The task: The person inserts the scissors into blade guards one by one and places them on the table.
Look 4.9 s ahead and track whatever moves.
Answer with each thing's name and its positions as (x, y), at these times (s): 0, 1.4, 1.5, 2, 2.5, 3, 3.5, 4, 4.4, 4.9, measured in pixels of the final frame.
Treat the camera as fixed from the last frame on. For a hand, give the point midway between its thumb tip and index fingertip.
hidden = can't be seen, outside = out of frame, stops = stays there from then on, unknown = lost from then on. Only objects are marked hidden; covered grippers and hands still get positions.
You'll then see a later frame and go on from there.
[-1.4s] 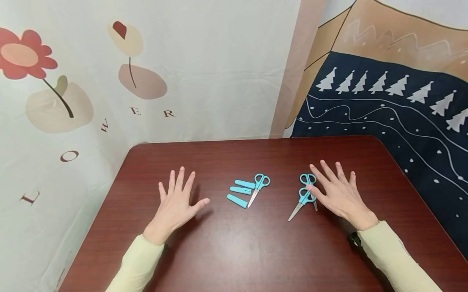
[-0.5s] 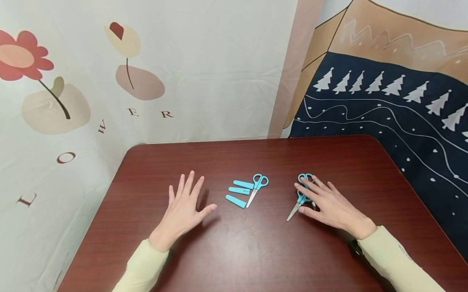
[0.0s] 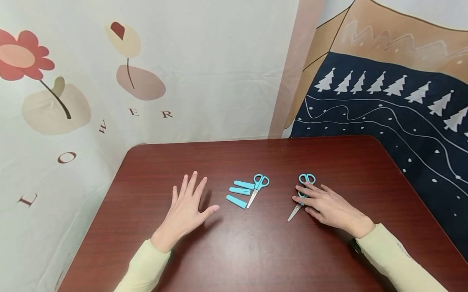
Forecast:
blue-handled scissors: (299, 205) (301, 206) (302, 206) (303, 206) (303, 207) (302, 207) (299, 204) (292, 202) (286, 201) (280, 200)
blue blade guard: (237, 201) (237, 201) (237, 201) (237, 201) (237, 203) (235, 206) (234, 203) (228, 201) stops
left hand: (205, 193) (226, 201) (228, 202) (233, 204) (233, 207) (232, 209) (231, 206) (226, 204) stops
right hand: (294, 205) (297, 205) (298, 206) (300, 207) (299, 207) (298, 208) (295, 206) (288, 205) (283, 205) (276, 203)

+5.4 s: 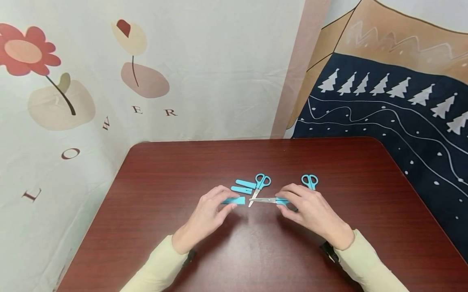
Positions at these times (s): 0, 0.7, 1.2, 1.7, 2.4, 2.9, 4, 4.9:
blue-handled scissors: (276, 200) (272, 202) (270, 203) (268, 203) (265, 203) (263, 204) stops
left hand: (232, 203) (233, 203) (234, 204) (235, 204) (237, 204) (237, 205) (238, 205) (242, 204)
right hand: (272, 203) (268, 204) (266, 205) (264, 205) (260, 206) (257, 206) stops

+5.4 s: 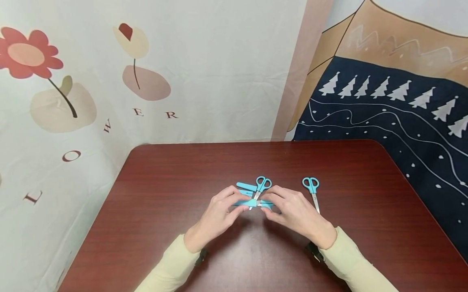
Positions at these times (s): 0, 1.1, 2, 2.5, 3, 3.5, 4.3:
right hand: (256, 206) (256, 206) (254, 207) (253, 208) (252, 208) (252, 214) (248, 211)

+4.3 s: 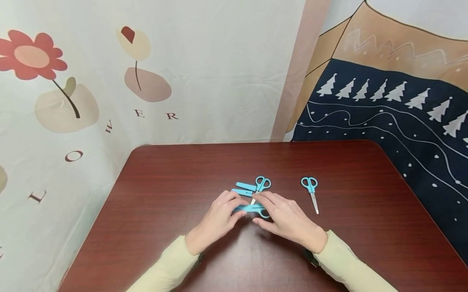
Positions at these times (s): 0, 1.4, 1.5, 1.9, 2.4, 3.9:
blue-handled scissors: (255, 208) (226, 177) (227, 176) stops
blue blade guard: (242, 208) (218, 177) (218, 176) (218, 172) stops
left hand: (240, 210) (215, 179) (215, 178) (214, 175) (214, 174) (213, 190)
right hand: (247, 209) (276, 203) (276, 203) (281, 206) (290, 205) (257, 194)

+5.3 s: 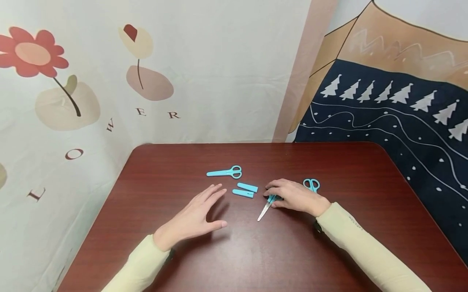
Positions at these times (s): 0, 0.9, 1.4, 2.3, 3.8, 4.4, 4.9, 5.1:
blue-handled scissors: (269, 202) (279, 207) (283, 210) (288, 210) (282, 202) (277, 199) (274, 200) (273, 201)
left hand: (219, 207) (234, 197) (235, 196) (246, 200) (239, 198) (237, 200) (236, 203) (237, 203)
right hand: (262, 202) (275, 210) (280, 214) (285, 214) (279, 205) (274, 203) (271, 204) (270, 204)

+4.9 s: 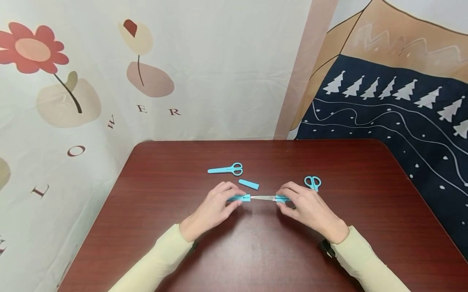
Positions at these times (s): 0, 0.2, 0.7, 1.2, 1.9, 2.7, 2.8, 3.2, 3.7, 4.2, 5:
blue-handled scissors: (275, 198) (274, 199) (272, 199) (269, 199) (266, 200) stops
blue blade guard: (239, 198) (239, 198) (241, 199) (242, 199) (244, 200) (246, 201) stops
right hand: (272, 201) (271, 202) (268, 202) (265, 202) (261, 203) stops

